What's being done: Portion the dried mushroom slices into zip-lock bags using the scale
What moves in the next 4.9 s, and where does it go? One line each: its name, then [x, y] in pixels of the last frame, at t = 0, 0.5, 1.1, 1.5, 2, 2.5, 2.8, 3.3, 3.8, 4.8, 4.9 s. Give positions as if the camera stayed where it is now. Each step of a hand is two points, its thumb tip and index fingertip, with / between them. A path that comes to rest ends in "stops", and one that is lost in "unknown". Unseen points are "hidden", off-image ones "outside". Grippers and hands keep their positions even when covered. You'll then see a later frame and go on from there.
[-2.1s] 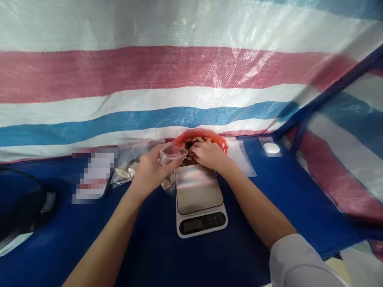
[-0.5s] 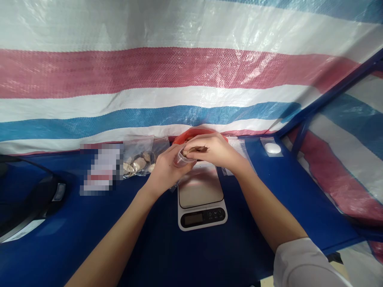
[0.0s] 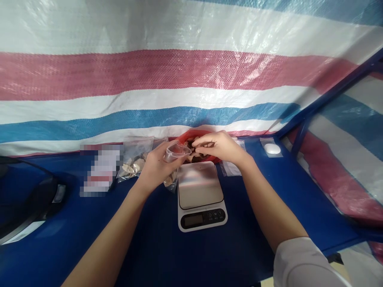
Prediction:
clear zip-lock bag: [173, 166] [173, 165] [174, 165] [181, 164] [180, 165] [178, 165] [186, 164] [201, 173] [202, 175] [199, 173] [199, 173]
dried mushroom slice: hidden hidden [193, 152] [189, 153] [183, 153] hidden hidden hidden hidden hidden hidden
left hand: [189, 156]/[185, 143] [188, 156]/[183, 143] [190, 157]/[186, 143] [196, 162]/[195, 149] [194, 162]/[193, 147] [193, 162]/[190, 142] [197, 164]/[192, 141] [193, 181]/[190, 164] [193, 186]/[192, 170] [170, 195]/[170, 177] [170, 195]/[170, 177]
right hand: [196, 150]/[190, 149] [193, 156]/[191, 159] [196, 151]/[192, 154] [194, 149]/[188, 156] [186, 153]/[178, 158] unknown

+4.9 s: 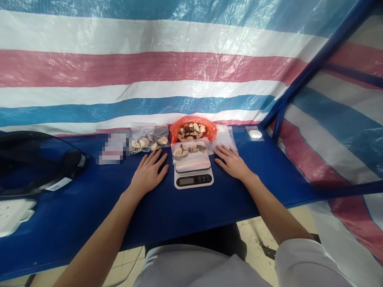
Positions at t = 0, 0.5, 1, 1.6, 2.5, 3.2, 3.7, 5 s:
left hand: [167, 166]/[168, 154] [167, 166]/[168, 154] [167, 164]/[167, 154] [180, 158]/[183, 149] [190, 137]/[193, 133] [187, 130]/[184, 132] [187, 130]/[186, 136] [180, 138]/[180, 139]
right hand: [216, 159]/[212, 151] [216, 159]/[212, 151] [216, 159]/[212, 150] [207, 146]/[207, 143] [203, 144]/[202, 141] [204, 133]/[203, 130] [202, 131]/[201, 133] [201, 136]/[202, 138]

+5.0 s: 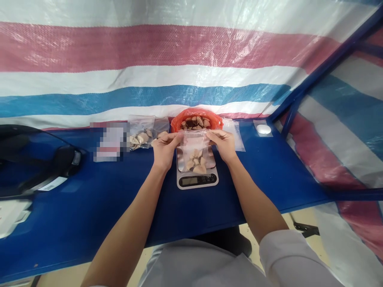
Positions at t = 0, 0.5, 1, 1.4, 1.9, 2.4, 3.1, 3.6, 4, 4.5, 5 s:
clear zip-lock bag: [195, 154] [195, 155] [195, 157] [195, 159] [195, 160] [195, 161] [193, 162] [194, 161] [195, 161] [194, 158] [183, 149]
left hand: [183, 135]/[182, 135] [185, 136]/[185, 138] [186, 137]/[185, 140] [189, 138]/[189, 142] [191, 140]/[190, 143] [193, 141]/[191, 140] [189, 140]/[189, 139] [190, 139]/[187, 142] [188, 139]/[187, 142] [185, 137]/[185, 139] [167, 126]/[169, 128]
right hand: [206, 132]/[206, 134] [202, 134]/[202, 136] [200, 136]/[200, 137] [199, 137]/[199, 138] [198, 139]/[197, 141] [199, 139]/[198, 141] [197, 140]/[197, 141] [196, 140]/[196, 140] [197, 139]/[197, 140] [202, 137]/[201, 140] [186, 141]/[186, 137]

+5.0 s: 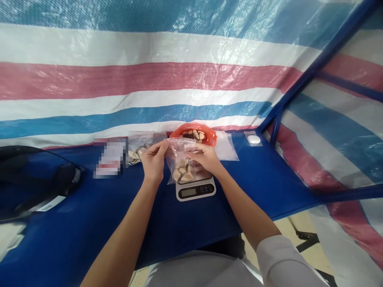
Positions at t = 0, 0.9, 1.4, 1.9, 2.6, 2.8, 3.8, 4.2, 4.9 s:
clear zip-lock bag: [182, 161] [158, 146] [156, 142] stops
left hand: [168, 142]/[170, 143] [143, 148]/[146, 145] [143, 149]/[146, 145] [143, 147]/[147, 143] [167, 160]/[169, 153] [171, 167]/[173, 159] [169, 172]/[168, 161] [170, 172]/[169, 161] [170, 168]/[170, 159]
right hand: [185, 154]/[185, 150] [159, 135]/[161, 130] [150, 152]/[150, 145] [148, 149]/[148, 141] [195, 157]/[190, 153] [213, 158]/[208, 154] [219, 150]/[216, 143] [221, 150]/[217, 148] [232, 145]/[228, 144]

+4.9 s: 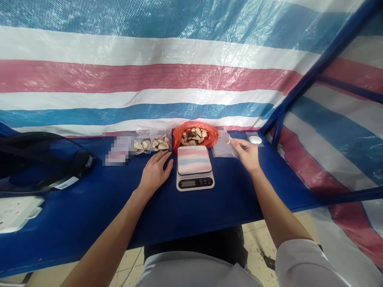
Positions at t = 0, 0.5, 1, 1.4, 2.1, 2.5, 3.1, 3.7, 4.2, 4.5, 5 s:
clear zip-lock bag: [224, 144] [197, 148] [193, 140] [191, 141] [194, 148] [189, 148] [184, 151] [182, 152] stops
left hand: [172, 160]/[172, 153] [189, 139]/[191, 136] [189, 142]/[193, 136] [184, 135]/[185, 134] [187, 140]/[187, 139] [184, 139]/[182, 142] [184, 133]/[183, 146] [185, 137]/[183, 143] [188, 137]/[186, 143] [190, 139]/[187, 145] [185, 142]/[181, 147]
right hand: [231, 141]/[228, 141] [203, 140]/[200, 141] [201, 134]/[198, 136] [202, 122]/[192, 128] [190, 131]/[190, 133] [190, 133]/[189, 132] [188, 138]/[186, 139] [186, 141]/[185, 143] [185, 142]/[187, 146] [187, 144]/[187, 148] [192, 141]/[192, 145]

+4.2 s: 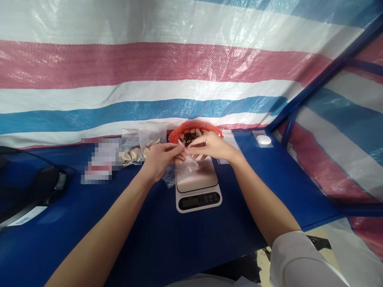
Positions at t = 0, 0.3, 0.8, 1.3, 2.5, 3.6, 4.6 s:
clear zip-lock bag: [182, 168] [181, 168] [181, 165] [185, 161] [181, 164] [172, 152] [178, 146]
left hand: [189, 147]/[187, 152] [191, 149]/[188, 155] [184, 151]/[180, 157] [189, 150]/[184, 137] [195, 159]/[187, 140] [181, 147]/[176, 136] [186, 142]/[184, 132]
right hand: [186, 152]/[187, 156] [187, 154]/[187, 158] [194, 149]/[194, 154] [194, 148]/[194, 153] [186, 152]/[188, 159] [194, 135]/[191, 130] [198, 137]/[190, 134]

